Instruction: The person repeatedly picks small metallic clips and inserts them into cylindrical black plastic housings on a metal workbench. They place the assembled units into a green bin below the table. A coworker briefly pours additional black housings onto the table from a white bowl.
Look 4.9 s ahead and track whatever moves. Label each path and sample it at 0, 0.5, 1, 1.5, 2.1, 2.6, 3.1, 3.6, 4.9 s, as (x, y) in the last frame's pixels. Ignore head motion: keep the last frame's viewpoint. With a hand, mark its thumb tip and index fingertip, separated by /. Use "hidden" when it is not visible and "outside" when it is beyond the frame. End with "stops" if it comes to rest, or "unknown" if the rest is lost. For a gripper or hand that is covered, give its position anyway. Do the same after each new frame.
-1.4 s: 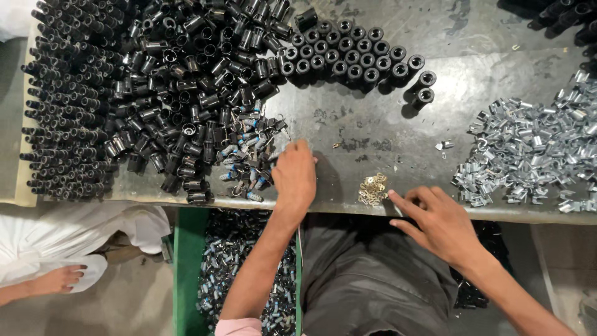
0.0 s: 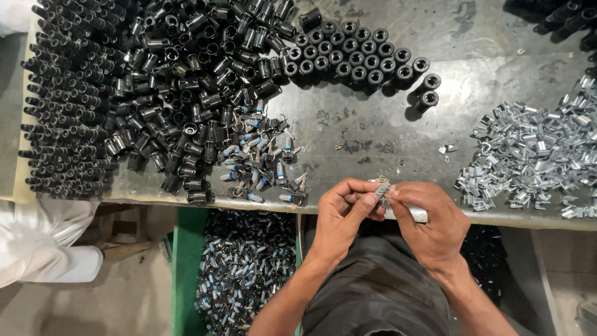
small grey lock cylinder with key: (382, 190) (401, 191) (440, 186) (423, 166) hidden hidden hidden hidden hidden
black cylindrical housing: (374, 80) (374, 80) (374, 80) (391, 140) hidden hidden hidden hidden hidden
small grey lock cylinder with key: hidden hidden hidden hidden hidden hidden hidden (327, 172) (381, 196)
left hand: (372, 197)/(377, 188) (391, 200)/(395, 188) (410, 160)/(396, 149) (389, 148)/(391, 128) (376, 190)/(389, 177) (345, 181)/(329, 184) (304, 161)/(295, 156) (328, 179)/(328, 168) (370, 200)/(377, 193)
right hand: (390, 197)/(401, 192) (410, 202)/(424, 199) (453, 184)/(438, 177) (429, 179)/(416, 164) (394, 203)/(398, 192) (485, 254)/(478, 234) (392, 223)/(389, 198) (408, 200)/(386, 184) (395, 196)/(401, 190)

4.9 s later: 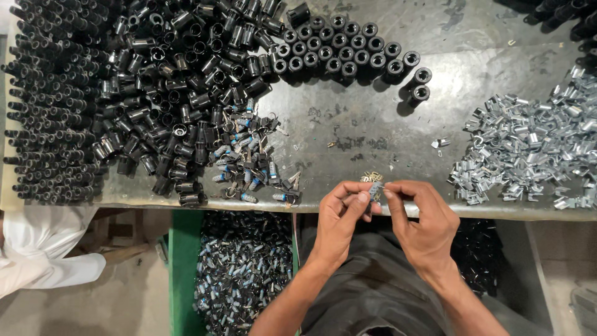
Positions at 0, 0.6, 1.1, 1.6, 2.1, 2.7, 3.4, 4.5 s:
small grey lock cylinder with key: (376, 190) (390, 185) (394, 183) (416, 173) (389, 171) (406, 173) hidden hidden
black cylindrical housing: (348, 72) (348, 72) (348, 72) (352, 117) (356, 165) (312, 183) stops
left hand: (364, 195)/(372, 188) (380, 191)/(387, 181) (385, 191)/(390, 182) (363, 82)/(356, 76) (369, 172)/(366, 158) (342, 81)/(333, 61) (357, 177)/(364, 164) (382, 244)/(386, 211)
right hand: (389, 191)/(396, 184) (398, 189)/(410, 188) (401, 187)/(410, 178) (422, 170)/(413, 166) (397, 179)/(394, 164) (412, 176)/(398, 167) (371, 194)/(370, 182) (433, 225)/(430, 217)

